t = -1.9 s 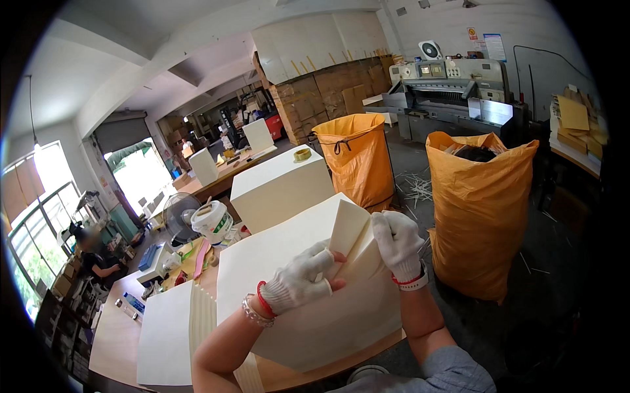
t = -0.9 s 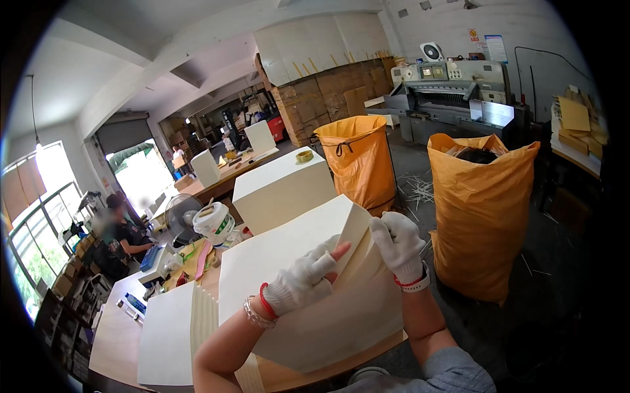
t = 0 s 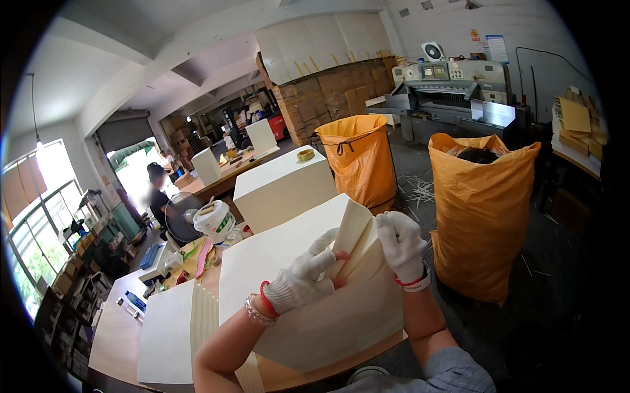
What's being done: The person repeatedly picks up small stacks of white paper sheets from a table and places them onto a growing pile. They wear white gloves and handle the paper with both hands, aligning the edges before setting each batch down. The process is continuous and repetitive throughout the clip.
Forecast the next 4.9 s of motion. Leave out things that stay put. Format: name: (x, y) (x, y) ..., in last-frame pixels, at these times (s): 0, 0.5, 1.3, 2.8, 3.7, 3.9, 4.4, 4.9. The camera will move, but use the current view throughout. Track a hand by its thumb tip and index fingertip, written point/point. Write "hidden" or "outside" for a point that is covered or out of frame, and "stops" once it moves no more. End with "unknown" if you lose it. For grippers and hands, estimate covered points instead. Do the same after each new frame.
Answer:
right hand: (379, 227)/(378, 215) (379, 228)/(378, 217) (377, 232)/(375, 218) (382, 222)/(383, 225) (380, 224)/(380, 227) (381, 220)/(381, 229) (382, 220)/(383, 230) (383, 219)/(386, 234)

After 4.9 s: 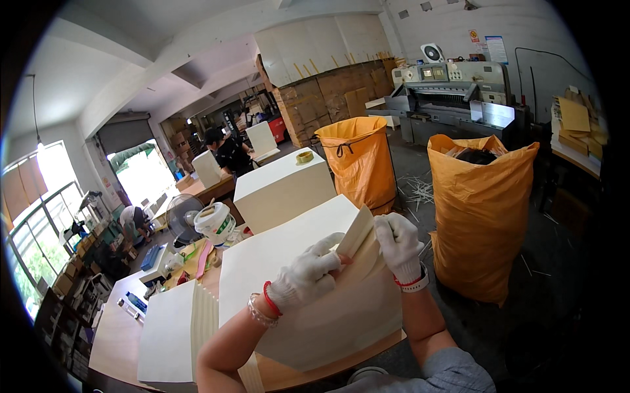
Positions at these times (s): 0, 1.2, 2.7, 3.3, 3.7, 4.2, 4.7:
batch of white paper sheets: (288, 253) (274, 255) (125, 269) (160, 335) stops
left hand: (336, 283)/(340, 271) (324, 258)/(331, 236) (160, 273)/(125, 247) (146, 374)/(141, 363) (152, 380)/(147, 372) (152, 380)/(148, 376) (148, 376)/(140, 369)
right hand: (378, 220)/(382, 235) (334, 276)/(329, 266) (195, 329)/(186, 313) (191, 381)/(197, 358) (195, 381)/(195, 361) (200, 379)/(198, 365) (199, 381)/(195, 369)

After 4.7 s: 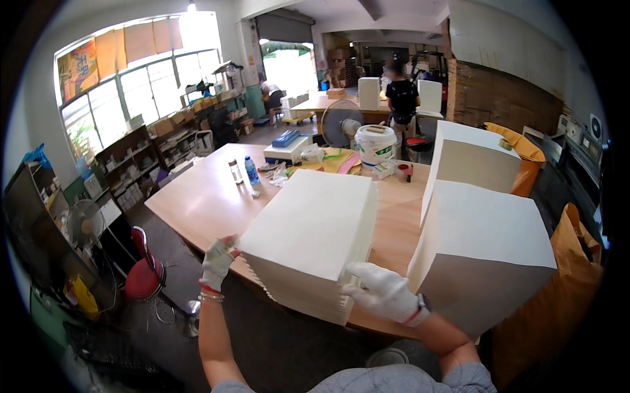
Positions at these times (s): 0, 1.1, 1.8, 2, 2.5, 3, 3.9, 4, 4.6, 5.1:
batch of white paper sheets: (311, 218) (365, 214) stops
left hand: (237, 248)/(232, 237) (517, 253)/(517, 249) (509, 256)/(516, 246) (514, 261)/(524, 246) (515, 261)/(525, 243) (518, 262)/(530, 246) stops
right hand: (349, 289)/(352, 274) (549, 225)/(551, 239) (552, 235)/(556, 227) (554, 234)/(556, 227) (551, 236)/(559, 226) (551, 236)/(559, 225) (550, 236)/(556, 226) stops

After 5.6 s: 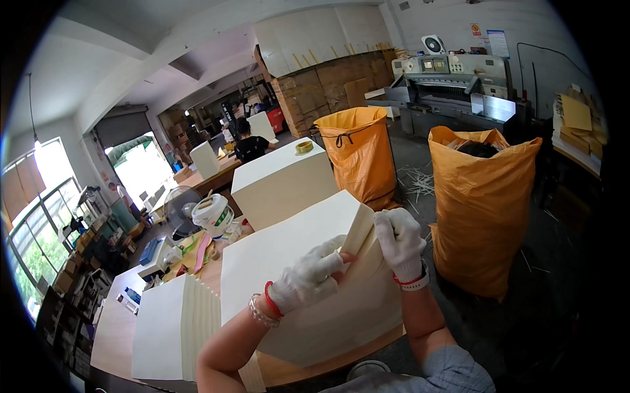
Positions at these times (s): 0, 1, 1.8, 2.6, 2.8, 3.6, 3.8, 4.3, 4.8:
right hand: (376, 223)/(373, 213) (379, 225)/(379, 213) (378, 220)/(380, 223) (378, 223)/(378, 215) (380, 221)/(379, 217) (381, 217)/(386, 231) stops

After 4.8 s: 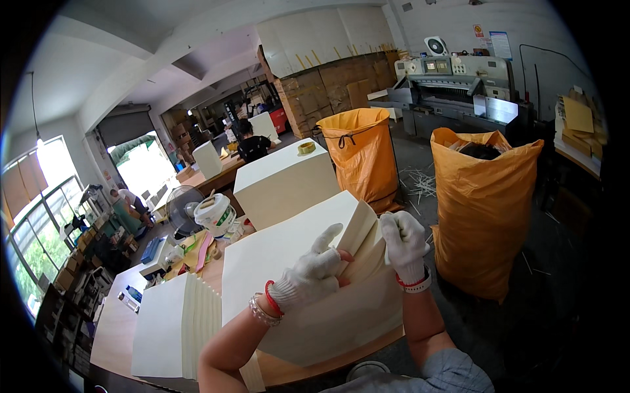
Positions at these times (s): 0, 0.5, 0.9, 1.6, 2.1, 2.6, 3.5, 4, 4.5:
batch of white paper sheets: (290, 250) (291, 249) (290, 252) (258, 246) (150, 251) (113, 260) (162, 326) stops
left hand: (338, 280)/(344, 266) (341, 283)/(349, 265) (341, 282)/(345, 263) (262, 230)/(256, 193) (134, 257)/(113, 246) (123, 274)/(98, 266) (148, 366)/(144, 358) (148, 371)/(146, 367) (148, 372)/(143, 367)
right hand: (383, 218)/(387, 231) (383, 218)/(387, 232) (389, 220)/(392, 222) (278, 330)/(270, 316) (243, 342)/(237, 330) (224, 344)/(216, 311) (191, 367)/(195, 337) (198, 375)/(196, 350) (195, 376)/(194, 351)

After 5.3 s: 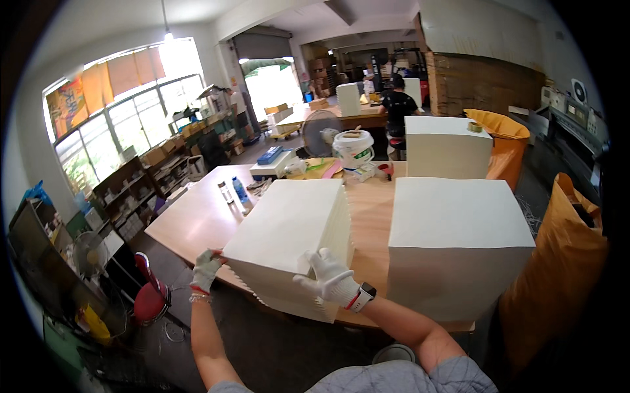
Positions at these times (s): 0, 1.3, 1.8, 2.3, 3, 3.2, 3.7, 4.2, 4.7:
batch of white paper sheets: (289, 222) (334, 211) stops
batch of white paper sheets: (456, 211) (446, 205) stops
left hand: (223, 260)/(219, 252) (483, 241)/(484, 237) (484, 244)/(489, 230) (487, 247)/(495, 231) (491, 243)/(506, 223) (486, 247)/(500, 231) (484, 244)/(498, 232) (484, 242)/(499, 228) (487, 244)/(505, 226)
right hand: (298, 280)/(310, 259) (520, 209)/(524, 205) (522, 216)/(528, 205) stops

